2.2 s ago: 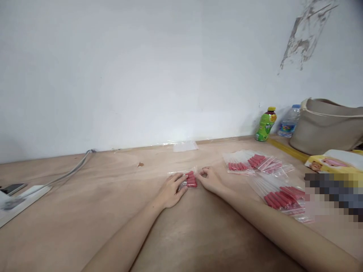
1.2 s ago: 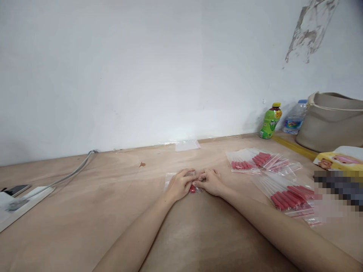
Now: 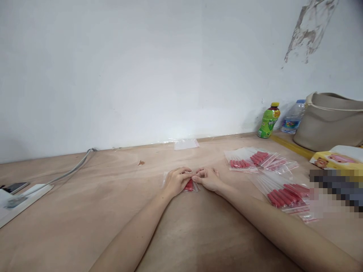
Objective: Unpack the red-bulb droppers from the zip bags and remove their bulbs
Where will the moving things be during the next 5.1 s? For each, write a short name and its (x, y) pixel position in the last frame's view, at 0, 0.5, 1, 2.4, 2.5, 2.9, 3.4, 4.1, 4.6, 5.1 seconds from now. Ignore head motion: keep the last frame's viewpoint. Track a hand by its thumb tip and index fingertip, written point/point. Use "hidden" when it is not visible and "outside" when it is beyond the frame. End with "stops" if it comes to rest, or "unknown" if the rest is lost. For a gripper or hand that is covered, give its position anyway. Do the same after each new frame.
bunch of red-bulb droppers: hidden hidden hidden hidden hidden hidden hidden hidden (190, 174) (199, 172)
left hand: (190, 176)/(195, 176) (191, 178)/(195, 178) (189, 177)/(193, 177) (181, 170)/(186, 169) (181, 169)/(185, 169) (181, 177)/(184, 171) (177, 184)/(176, 173) (178, 186)/(177, 174) (177, 186)/(174, 174) (174, 187)/(176, 174)
right hand: (193, 177)/(195, 182) (195, 179)/(195, 183) (198, 177)/(196, 176) (196, 180)/(194, 181) (196, 182)/(193, 180) (192, 179)/(187, 174) unknown

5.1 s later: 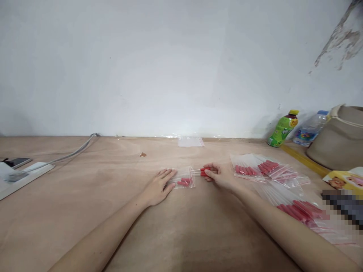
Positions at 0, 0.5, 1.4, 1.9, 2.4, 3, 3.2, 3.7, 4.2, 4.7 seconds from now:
clear zip bag: (180, 178) (175, 174) (176, 175) (178, 174) (182, 168) (180, 166) (180, 166) (173, 172) (174, 185) (171, 185)
bunch of red-bulb droppers: (202, 172) (213, 173) (198, 176) (207, 177) (198, 171) (196, 167) stops
bunch of red-bulb droppers: (181, 182) (181, 182) (181, 182) (181, 182) (185, 172) (183, 171) (181, 171) (174, 176) (176, 189) (179, 188)
left hand: (174, 184)/(177, 171) (177, 182)/(182, 174) (177, 182)/(182, 174) (179, 183)/(184, 175) (185, 175)/(189, 169) (182, 174)/(186, 167) (179, 175)/(183, 168) (171, 177)/(175, 171) (174, 191)/(180, 179) (173, 191)/(178, 177)
right hand: (205, 170)/(204, 167) (218, 183)/(209, 179) (204, 181)/(200, 174) (211, 185)/(210, 172) (199, 171)/(197, 168) (196, 175)/(193, 166) (196, 172)/(191, 168) (196, 173)/(193, 169) (184, 195)/(181, 189) (182, 191)/(181, 189)

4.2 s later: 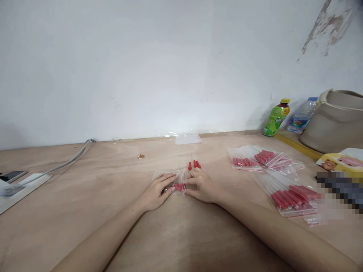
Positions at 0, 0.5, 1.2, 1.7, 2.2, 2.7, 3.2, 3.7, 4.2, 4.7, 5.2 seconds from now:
clear zip bag: (172, 182) (168, 183) (145, 190) (138, 174) (128, 170) (118, 179) stops
clear zip bag: (243, 158) (243, 158) (243, 158) (243, 158) (243, 158) (241, 153) (240, 153) (229, 148) (188, 182) (190, 196) (191, 202)
bunch of red-bulb droppers: (176, 187) (179, 185) (196, 152) (181, 162) (183, 165) (185, 163) stops
left hand: (174, 188)/(180, 177) (174, 189)/(178, 175) (152, 178)/(149, 177) (151, 176)/(143, 170) (137, 170)/(126, 166) (167, 172)/(164, 164) (180, 160)/(180, 153) (165, 166)/(164, 158) (146, 168)/(145, 162) (188, 184)/(190, 179) (189, 176)/(191, 180)
right hand: (184, 191)/(181, 186) (183, 188)/(181, 186) (197, 154)/(195, 150) (182, 167)/(181, 168) (181, 170)/(182, 166) (233, 165)/(231, 162) (232, 161)/(230, 161) (229, 148)/(230, 136) (199, 172)/(200, 166) (199, 186)/(199, 181) (193, 177)/(189, 179)

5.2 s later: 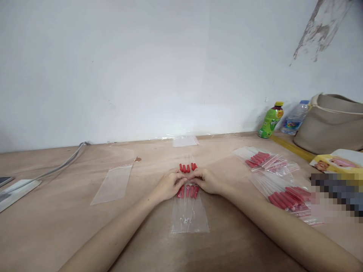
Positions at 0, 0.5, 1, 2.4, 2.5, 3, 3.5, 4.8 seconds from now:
clear zip bag: (189, 207) (195, 215) (194, 215) (193, 219) (194, 219) (193, 197) (193, 190) (195, 189)
left hand: (188, 179)/(189, 183) (187, 183)/(184, 188) (190, 182)/(187, 190) (181, 185)/(179, 190) (181, 186)/(179, 191) (174, 188)/(178, 189) (178, 191)/(182, 191) (185, 190)/(188, 184)
right hand: (192, 181)/(188, 183) (193, 184)/(191, 186) (192, 183)/(189, 186) (192, 188)/(191, 191) (193, 187)/(191, 189) (199, 205)/(201, 194) (201, 196)/(198, 186) (204, 196)/(198, 185)

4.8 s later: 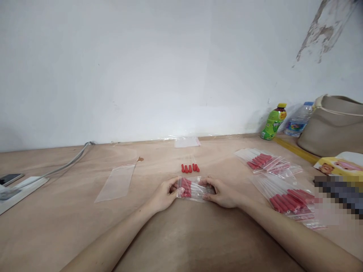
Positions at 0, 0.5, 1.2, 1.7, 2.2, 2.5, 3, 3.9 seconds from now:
clear zip bag: (195, 189) (195, 189) (193, 188) (192, 187) (190, 188) (190, 188) (189, 193) (189, 193)
bunch of red-bulb droppers: hidden (185, 182) (181, 181) (177, 179) (159, 157) (175, 164) (176, 166) (178, 167)
left hand: (186, 189)/(188, 183) (184, 189)/(187, 178) (185, 184)/(185, 179) (179, 183)/(181, 179) (157, 161)/(157, 158) (176, 169)/(178, 166) (176, 171)/(175, 166) (172, 190)/(175, 189)

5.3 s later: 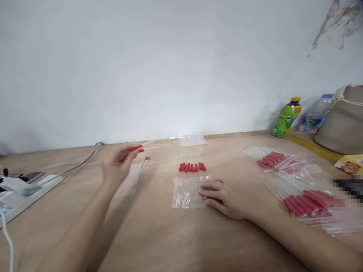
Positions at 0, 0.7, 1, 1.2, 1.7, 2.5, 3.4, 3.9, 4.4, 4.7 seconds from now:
clear zip bag: (192, 192) (192, 192) (192, 193) (192, 193) (193, 196) (186, 200) (129, 175) stops
clear zip bag: (266, 159) (266, 159) (266, 159) (266, 159) (266, 159) (261, 156) (223, 157) (184, 202) (191, 197) (192, 195)
bunch of red-bulb droppers: (140, 147) (177, 165) stops
left hand: (137, 153)/(135, 148) (177, 172)/(180, 168) (177, 173)/(178, 167) (174, 173)/(176, 169) (185, 210)/(190, 189) (173, 187)/(168, 187) (119, 181)/(122, 176) (138, 176)/(144, 172) (206, 206)/(204, 175) (204, 210)/(204, 175)
right hand: (208, 202)/(198, 194) (209, 202)/(198, 194) (208, 202)/(198, 193) (209, 203)/(199, 193) (209, 204)/(199, 193) (262, 161)/(263, 161) (238, 159)/(228, 153) (206, 205)/(196, 205) (206, 183)/(209, 190) (208, 185)/(204, 180)

